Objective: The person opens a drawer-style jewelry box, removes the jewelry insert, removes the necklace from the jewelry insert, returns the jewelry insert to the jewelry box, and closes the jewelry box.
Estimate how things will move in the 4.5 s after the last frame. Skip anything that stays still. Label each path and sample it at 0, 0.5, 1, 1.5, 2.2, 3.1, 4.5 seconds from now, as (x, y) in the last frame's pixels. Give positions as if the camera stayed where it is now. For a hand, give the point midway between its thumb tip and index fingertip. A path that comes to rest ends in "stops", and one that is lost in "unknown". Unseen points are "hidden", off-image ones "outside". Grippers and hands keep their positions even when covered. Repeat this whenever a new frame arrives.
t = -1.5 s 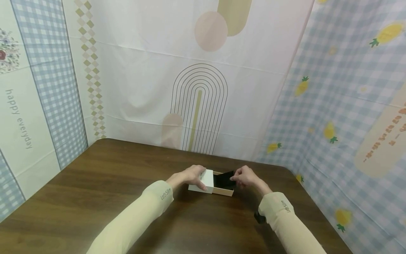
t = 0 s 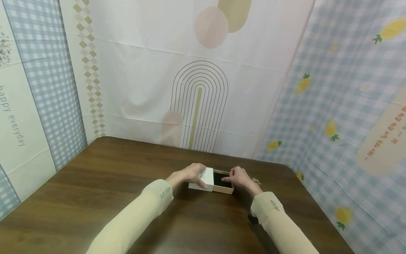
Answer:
tan cardboard jewelry box drawer: (223, 183) (223, 183) (223, 182) (222, 182) (220, 182) (218, 182) (214, 181)
right hand: (229, 180) (237, 176) (236, 184) (235, 183) (231, 183) (227, 182) (219, 182)

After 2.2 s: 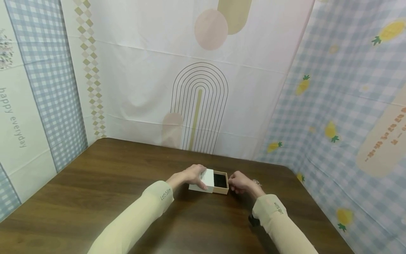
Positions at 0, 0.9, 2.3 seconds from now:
right hand: (231, 184) (227, 183) (219, 183)

